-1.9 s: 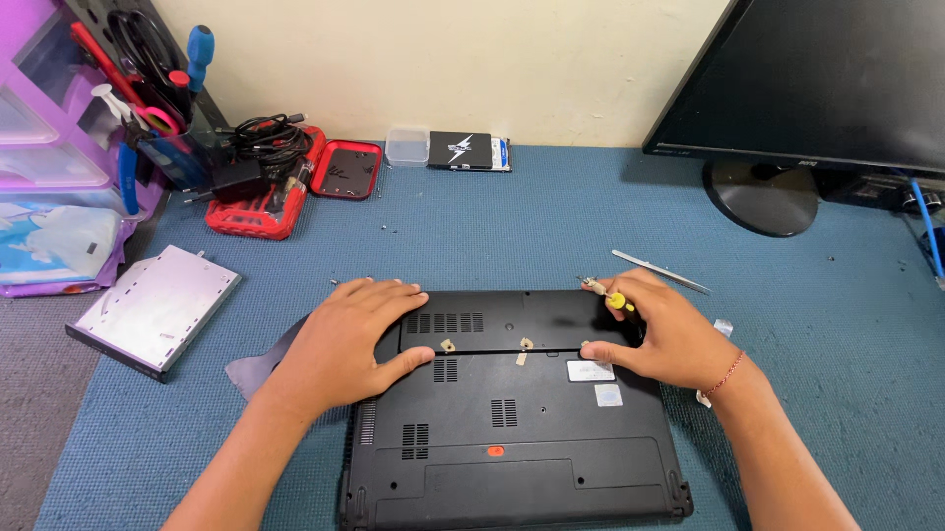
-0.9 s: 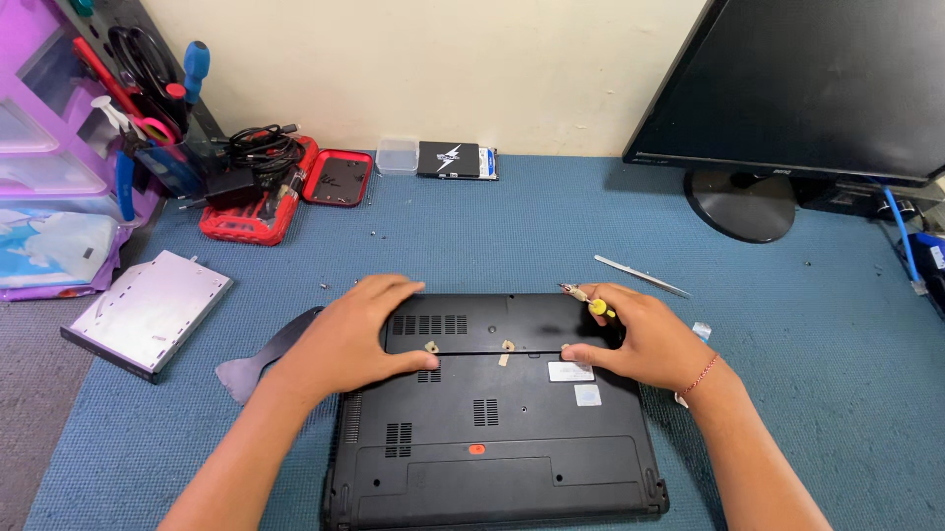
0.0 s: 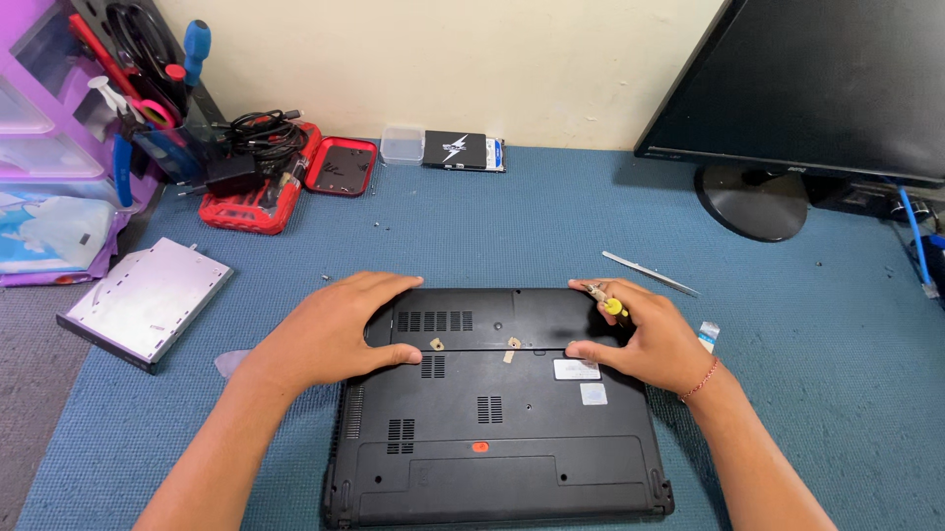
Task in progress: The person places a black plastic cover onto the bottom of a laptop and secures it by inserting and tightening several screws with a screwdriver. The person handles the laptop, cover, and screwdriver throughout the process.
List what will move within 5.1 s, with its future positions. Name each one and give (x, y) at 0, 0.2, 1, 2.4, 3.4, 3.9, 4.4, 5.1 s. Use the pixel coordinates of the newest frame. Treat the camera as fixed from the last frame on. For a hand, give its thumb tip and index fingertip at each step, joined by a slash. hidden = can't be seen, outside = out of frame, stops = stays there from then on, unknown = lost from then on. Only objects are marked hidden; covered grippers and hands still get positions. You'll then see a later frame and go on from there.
black plastic laptop cover: (509, 319) (512, 319) (547, 316) (600, 322) (580, 318) (575, 317) (572, 308) (574, 295)
yellow and black screwdriver: (613, 305) (639, 293) (642, 297) (661, 283) (662, 289) (655, 290) (652, 290) (650, 273)
left hand: (415, 357)/(415, 283) (413, 351)/(416, 286) (534, 387)/(540, 312) (611, 356)/(618, 305) (565, 355)/(576, 281) (558, 350)/(569, 288) (578, 338)/(567, 284) (570, 283)/(571, 276)
right hand: (570, 349)/(617, 332) (596, 357)/(635, 315) (604, 345)/(645, 318) (630, 333)/(655, 306) (625, 350)/(657, 309) (625, 346)/(654, 310) (616, 333)/(647, 310) (622, 285)/(638, 296)

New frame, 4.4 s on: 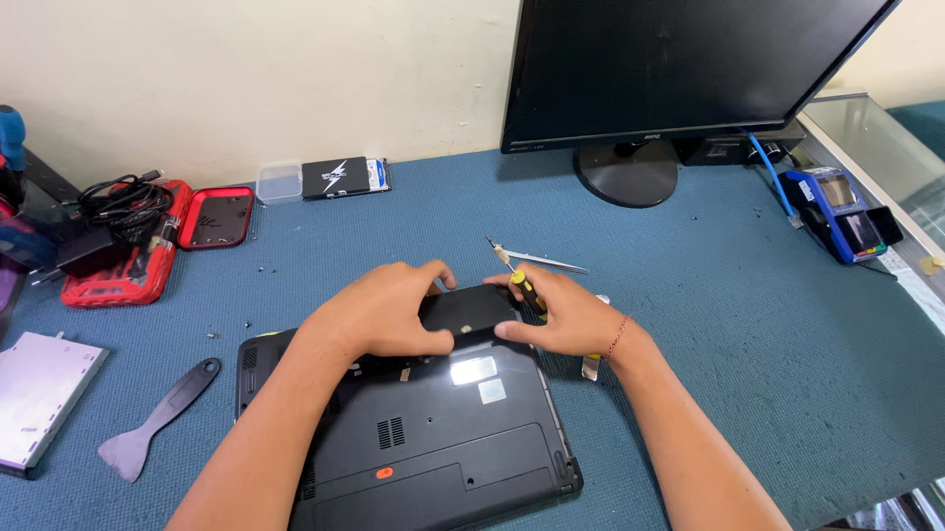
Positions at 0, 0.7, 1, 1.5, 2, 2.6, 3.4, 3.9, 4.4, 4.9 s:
black plastic laptop cover: (449, 314) (449, 301) (447, 296) (443, 295) (441, 298) (379, 311) (381, 314) (385, 318) (391, 340) (389, 341)
yellow and black screwdriver: (521, 280) (520, 264) (523, 259) (523, 259) (522, 259) (519, 261) (525, 260) (520, 267) (516, 281) (517, 285)
left hand: (453, 344)/(444, 291) (431, 292)/(442, 284) (432, 285)/(423, 277) (423, 288)/(420, 285) (427, 285)/(428, 276) (243, 333)/(278, 321) (272, 358)/(287, 323) (269, 343)/(286, 324) (287, 396)/(286, 338) (273, 397)/(284, 339)
right hand: (496, 329)/(522, 300) (495, 281)/(516, 288) (506, 271)/(518, 286) (502, 260)/(507, 286) (502, 262)/(513, 287) (492, 277)/(514, 288) (496, 281)/(516, 285) (494, 291)/(515, 292) (488, 352)/(518, 304) (497, 352)/(517, 308)

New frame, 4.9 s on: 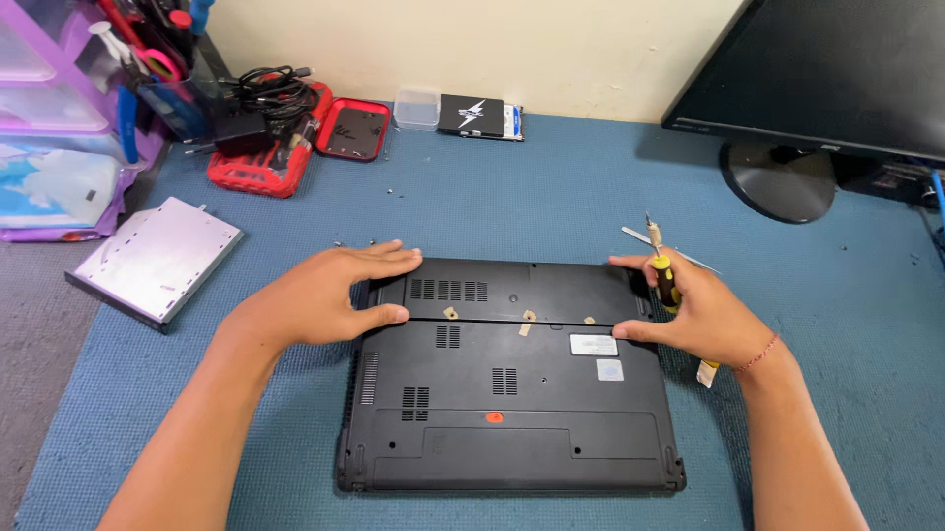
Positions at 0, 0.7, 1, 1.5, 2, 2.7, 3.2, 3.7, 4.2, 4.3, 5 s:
black plastic laptop cover: (521, 292) (516, 291) (556, 287) (578, 288) (576, 291) (646, 299) (639, 289) (543, 287) (529, 281) stops
yellow and black screwdriver: (663, 268) (670, 266) (662, 267) (665, 251) (645, 268) (651, 284) (620, 313) (655, 283) (649, 278) (664, 273) (584, 289)
left hand: (407, 316)/(421, 264) (405, 321)/(420, 261) (417, 314)/(424, 266) (430, 318)/(424, 263) (432, 311)/(428, 266) (568, 308)/(566, 262) (571, 309)/(576, 300) (502, 283)/(519, 266) (524, 299)/(550, 280) (521, 301)/(550, 284) (509, 324)/(544, 275)
right hand: (620, 331)/(656, 292) (615, 322)/(669, 285) (610, 323)/(656, 289) (629, 315)/(664, 278) (625, 314)/(647, 291) (634, 324)/(645, 308) (634, 326)/(633, 315) (657, 312)/(679, 275) (661, 295)/(666, 261) (678, 290)/(686, 253) (585, 304)/(596, 271)

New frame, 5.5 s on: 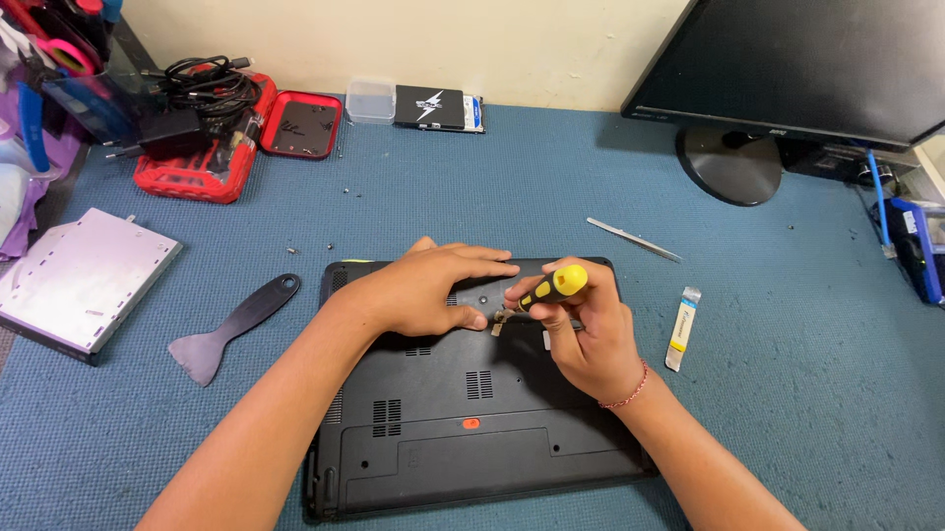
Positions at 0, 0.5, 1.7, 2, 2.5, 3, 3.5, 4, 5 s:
left hand: (483, 327)/(511, 273) (468, 292)/(546, 234) (497, 284)/(574, 282) (564, 301)/(564, 264) (550, 296)/(569, 263) (556, 284)/(563, 269) (561, 297)/(562, 263) (570, 309)/(565, 266) (581, 322)/(574, 267)
right hand: (537, 305)/(552, 273) (508, 306)/(537, 287) (525, 314)/(513, 299) (522, 309)/(532, 282) (520, 306)/(533, 293) (526, 310)/(536, 300) (521, 312)/(517, 286) (515, 313)/(545, 285) (524, 316)/(555, 292)

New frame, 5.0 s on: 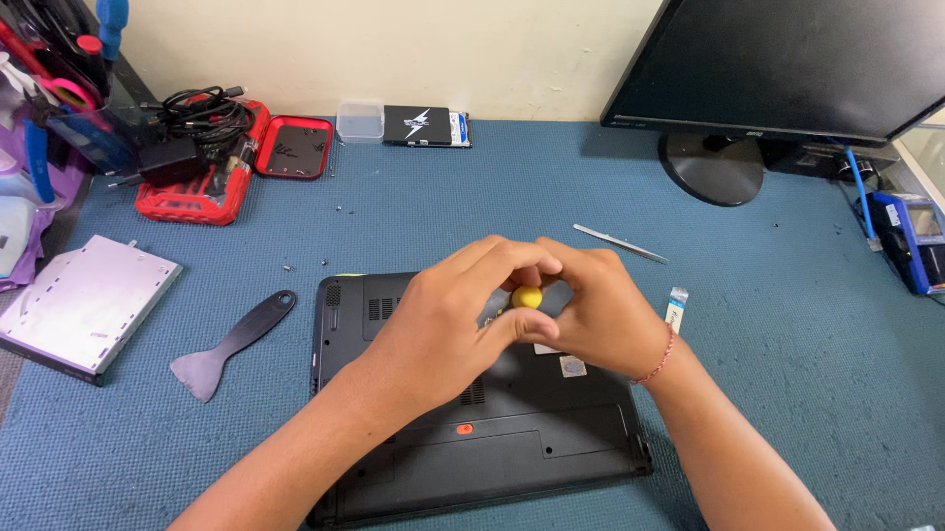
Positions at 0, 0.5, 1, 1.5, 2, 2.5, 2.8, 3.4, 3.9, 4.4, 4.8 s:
yellow and black screwdriver: (526, 299) (522, 293) (520, 290) (517, 287) (595, 219) (633, 205) (643, 218) (628, 232) (597, 249) (605, 253) (635, 285)
left hand: (557, 322)/(548, 271) (533, 301)/(543, 261) (526, 297)/(536, 255) (496, 259)/(510, 238) (517, 269)/(521, 267) (466, 218)/(466, 209) (466, 222)/(468, 209) (473, 239)/(478, 228) (451, 220)/(461, 215) (452, 223)/(459, 217) (468, 243)/(480, 229)
right hand: (508, 320)/(537, 296) (518, 313)/(522, 278) (512, 315)/(517, 277) (520, 311)/(502, 285) (587, 240)/(601, 192) (630, 215)/(663, 172) (645, 232)/(684, 195) (627, 247)/(666, 208) (602, 271)/(639, 242) (609, 280)/(656, 250) (642, 315)/(695, 291)

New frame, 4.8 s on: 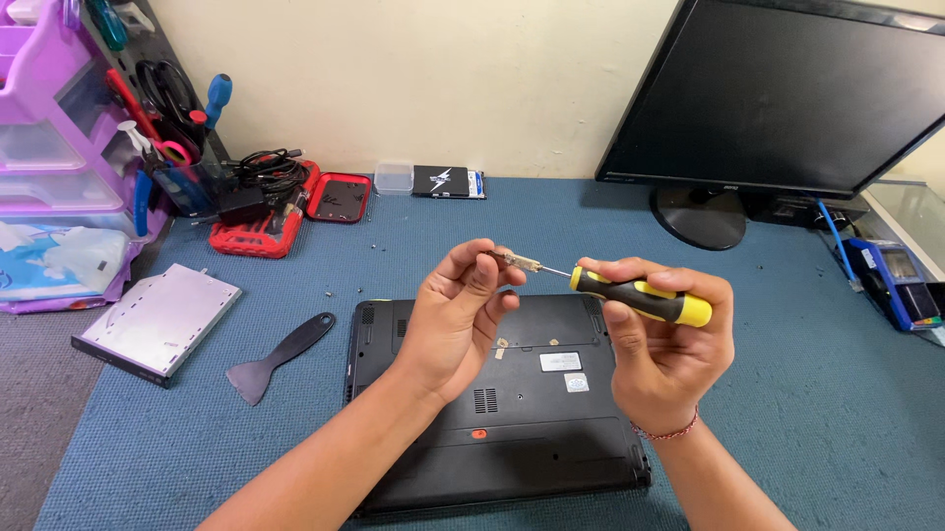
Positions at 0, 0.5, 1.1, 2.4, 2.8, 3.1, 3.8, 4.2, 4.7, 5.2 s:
yellow and black screwdriver: (614, 289) (630, 302) (650, 309) (553, 357) (551, 356) (553, 354) (535, 361) (544, 361) (582, 345) (658, 337)
left hand: (486, 262)/(495, 253) (492, 271)/(501, 262) (510, 288)/(520, 275) (498, 385)/(491, 356) (585, 380)/(577, 352) (561, 359)/(579, 322) (556, 347)/(574, 343) (553, 348)/(579, 341) (525, 332)/(561, 312) (538, 354)/(538, 351)
right hand: (617, 307)/(654, 287) (634, 325)/(679, 303) (659, 339)/(702, 308) (536, 369)/(553, 325) (536, 362)/(558, 352) (522, 379)/(536, 355) (532, 384)/(534, 360) (537, 389)/(543, 370) (554, 371)/(563, 339) (643, 336)/(665, 319)

